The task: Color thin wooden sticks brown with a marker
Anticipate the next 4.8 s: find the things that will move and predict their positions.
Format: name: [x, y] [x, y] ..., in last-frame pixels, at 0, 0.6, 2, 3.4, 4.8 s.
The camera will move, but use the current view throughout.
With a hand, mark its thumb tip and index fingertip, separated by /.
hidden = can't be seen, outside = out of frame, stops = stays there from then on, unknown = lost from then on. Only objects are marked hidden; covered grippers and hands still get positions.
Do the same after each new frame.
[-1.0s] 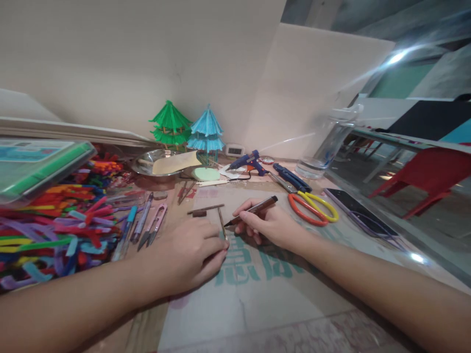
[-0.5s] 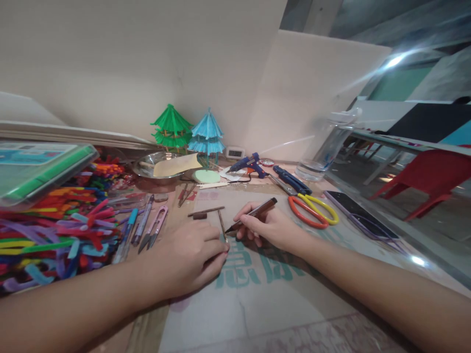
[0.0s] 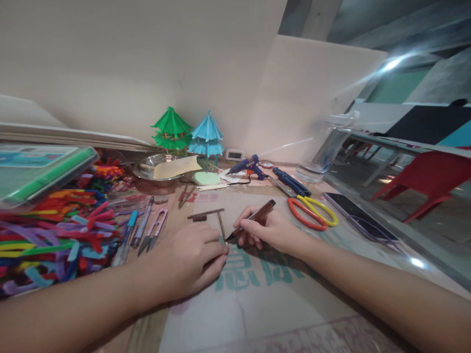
brown marker: [251, 220] [251, 215] [255, 211] [256, 213] [255, 217]
thin wooden stick, partly brown: [222, 229] [223, 229] [231, 233] [224, 228] [229, 236]
left hand: [226, 255]/[226, 259] [225, 254]/[222, 259] [226, 258]/[235, 253] [225, 259]/[231, 255] [220, 242]/[234, 235]
right hand: [234, 225]/[237, 229] [234, 219]/[235, 222] [241, 213]/[232, 208] [238, 216]/[240, 219] [238, 221]/[243, 225]

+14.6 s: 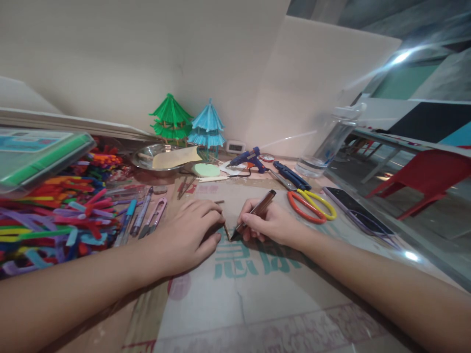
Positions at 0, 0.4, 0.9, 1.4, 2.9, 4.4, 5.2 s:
left hand: [218, 232]/[225, 228] [217, 232]/[224, 227] [218, 233]/[223, 228] [219, 232]/[225, 226] [218, 232]/[225, 225] [217, 232]/[223, 225] [215, 233]/[226, 217]
right hand: [235, 220]/[241, 224] [235, 219]/[240, 223] [235, 218]/[240, 223] [234, 210]/[238, 214] [235, 217]/[239, 220] [234, 219]/[239, 220] [235, 213]/[237, 214]

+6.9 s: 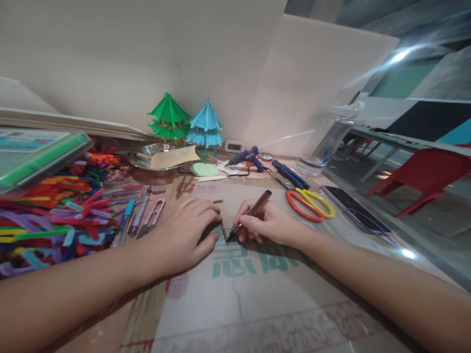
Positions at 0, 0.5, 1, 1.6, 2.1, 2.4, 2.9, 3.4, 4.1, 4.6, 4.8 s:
brown marker: [249, 215] [250, 215] [253, 203] [249, 208] [253, 203] [249, 202] [248, 206] [249, 207] [247, 217] [248, 215] [254, 202]
left hand: [215, 232]/[222, 227] [215, 231]/[221, 226] [223, 243]/[221, 208] [221, 244]/[223, 206] [219, 250]/[224, 204] [219, 251]/[224, 207] stops
right hand: [233, 223]/[237, 225] [233, 225]/[237, 226] [236, 207]/[237, 207] [237, 211]/[227, 209] [236, 204]/[239, 208] [234, 204]/[235, 206] [232, 210]/[235, 213] [232, 212]/[235, 214] [231, 223]/[234, 225] [231, 221]/[235, 223] [238, 202]/[239, 207]

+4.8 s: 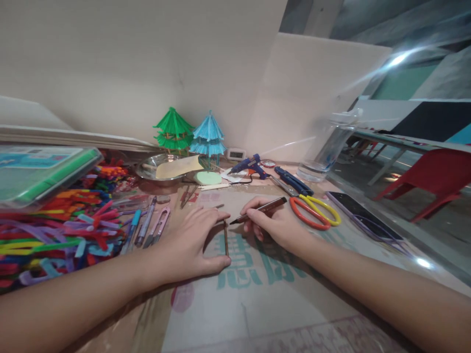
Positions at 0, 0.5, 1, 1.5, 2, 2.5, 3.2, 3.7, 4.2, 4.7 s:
thin wooden stick, partly brown: [226, 237] [198, 210] hidden hidden hidden hidden hidden hidden hidden hidden
thin brown wooden stick: [219, 206] [219, 206] [208, 209] hidden hidden hidden hidden hidden hidden hidden
plain pale wooden stick: hidden hidden hidden hidden hidden hidden [223, 194] [225, 233] [229, 237] [231, 247]
left hand: [224, 258]/[229, 218] [197, 225]/[206, 197] [201, 202]/[199, 206] [183, 186]/[178, 177] [210, 190]/[206, 181] unknown
right hand: [242, 211]/[243, 216] [244, 206]/[242, 210] [243, 210]/[241, 214] [241, 212]/[240, 217] [241, 211]/[239, 218] [242, 213]/[240, 217] [248, 202]/[239, 204] [240, 212]/[231, 207] [241, 216]/[230, 210] [244, 206]/[241, 210]

